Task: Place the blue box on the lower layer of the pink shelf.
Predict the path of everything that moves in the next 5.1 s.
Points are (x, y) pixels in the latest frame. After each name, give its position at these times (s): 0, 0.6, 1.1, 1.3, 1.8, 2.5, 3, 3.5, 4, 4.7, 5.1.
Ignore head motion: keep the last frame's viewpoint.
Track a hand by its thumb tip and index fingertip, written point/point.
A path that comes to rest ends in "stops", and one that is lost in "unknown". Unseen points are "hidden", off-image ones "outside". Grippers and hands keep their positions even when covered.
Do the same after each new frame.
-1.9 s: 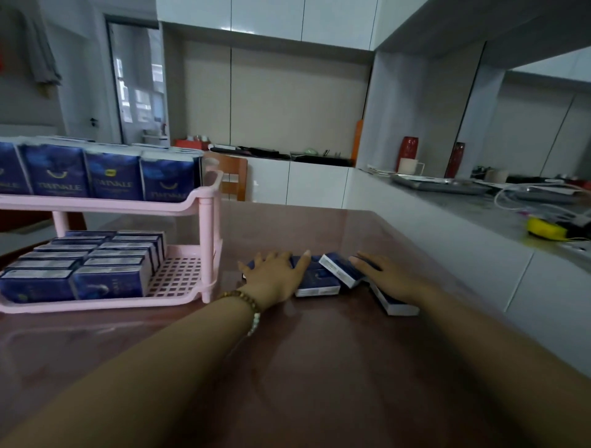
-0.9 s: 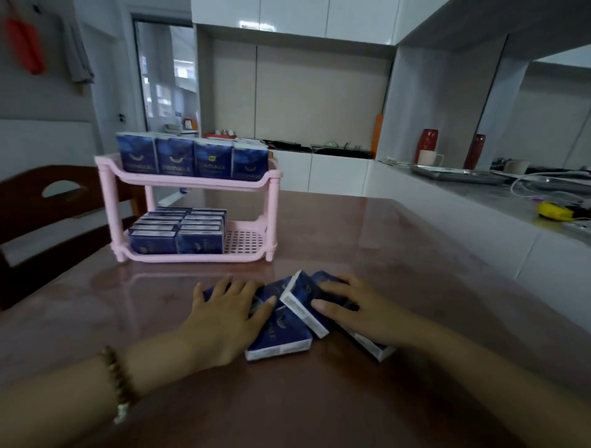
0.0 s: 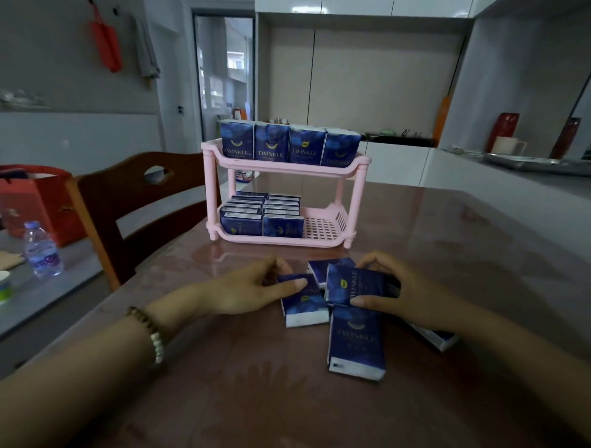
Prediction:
blue Twinkle tissue pack: (304, 299) (287, 261) (278, 238) (289, 247) (300, 244) (312, 194) (320, 194) (331, 188) (319, 204) stops
blue Twinkle tissue pack: (355, 285) (364, 268) (309, 244) (302, 252) (302, 254) (312, 202) (320, 199) (331, 192) (318, 210) stops
left hand: (305, 285)/(297, 280) (291, 258)/(296, 249) (274, 228)/(290, 235) (284, 232)/(294, 238) (288, 246)/(293, 237) (304, 199)/(306, 192) (313, 195)/(312, 187) (328, 189)/(318, 184) (314, 208)/(309, 200) (318, 202)/(313, 189) (316, 209)/(314, 195)
right hand: (352, 302)/(353, 272) (371, 267)/(366, 252) (319, 241)/(324, 226) (308, 248)/(317, 236) (310, 253)/(311, 231) (345, 221)/(362, 174) (347, 238)/(336, 221) (343, 247)/(337, 221) (342, 246)/(336, 222) (343, 247)/(337, 223) (347, 242)/(334, 225)

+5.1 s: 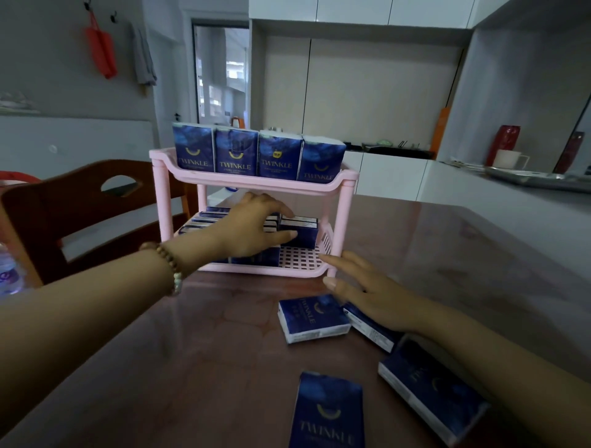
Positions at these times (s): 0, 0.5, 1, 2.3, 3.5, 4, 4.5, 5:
blue Twinkle tissue pack: (313, 318) (315, 317) (303, 274) (325, 299) (305, 214) (305, 228) (298, 233) (296, 234)
blue Twinkle tissue pack: (373, 324) (375, 321) (375, 263) (332, 324) (307, 221) (303, 238) (298, 245) (296, 250)
left hand: (294, 232)/(294, 214) (321, 319)/(311, 309) (302, 270)/(303, 281) (310, 326)/(314, 293) (300, 219)/(305, 211) (300, 235)/(296, 217) (292, 232)/(287, 213) (323, 311)/(319, 280)
right hand: (328, 277)/(315, 252) (358, 319)/(372, 322) (376, 262)/(373, 256) (329, 336)/(327, 290) (327, 288)/(329, 231) (324, 293)/(326, 235) (325, 292)/(326, 236) (373, 307)/(350, 271)

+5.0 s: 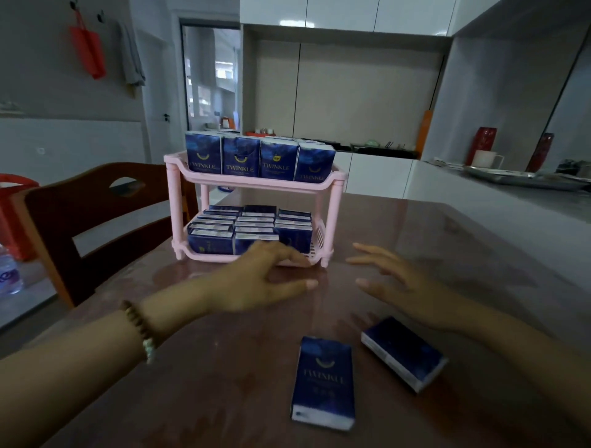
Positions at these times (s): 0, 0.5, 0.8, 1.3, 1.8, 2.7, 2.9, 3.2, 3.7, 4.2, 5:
blue Twinkle tissue pack: (324, 381) (320, 363) (289, 310) (293, 304) (289, 306) (307, 296) (301, 287) (278, 219) (298, 214) (296, 229) (292, 235)
blue Twinkle tissue pack: (404, 353) (396, 345) (391, 343) (345, 318) (300, 309) (308, 317) (302, 309) (286, 231) (305, 223) (298, 241) (295, 247)
left hand: (319, 287)/(315, 265) (337, 400)/(339, 355) (301, 314)/(303, 294) (292, 292)/(286, 279) (300, 291)/(304, 271) (287, 316)/(286, 290) (298, 311)/(302, 286) (279, 234)/(279, 223) (301, 223)/(296, 212) (296, 243)/(297, 221) (232, 234)/(230, 211)
right hand: (359, 283)/(340, 256) (387, 358)/(375, 322) (387, 356)/(378, 317) (359, 344)/(354, 295) (304, 312)/(319, 281) (316, 333)/(317, 289) (312, 320)/(317, 274) (323, 272)/(340, 219) (319, 274)/(327, 224) (318, 276)/(324, 226) (275, 249)/(274, 211)

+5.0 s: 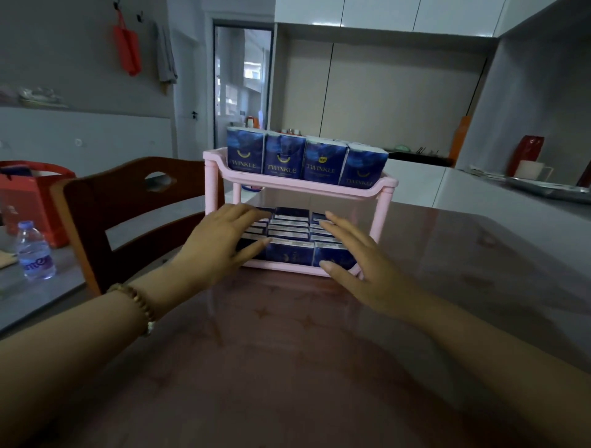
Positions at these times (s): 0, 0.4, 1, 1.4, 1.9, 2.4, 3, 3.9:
left hand: (270, 240)/(267, 214) (256, 253)/(246, 239) (255, 253)/(255, 223) (256, 255)/(253, 231) (256, 253)/(255, 227) (256, 255)/(255, 230) (256, 255)/(261, 232) (261, 256)/(273, 233)
right hand: (318, 260)/(317, 218) (282, 252)/(282, 224) (261, 209)/(278, 206) (267, 205)/(290, 198) (270, 209)/(285, 208) (267, 205)/(275, 204) (263, 198)/(265, 204) (301, 231)/(309, 224)

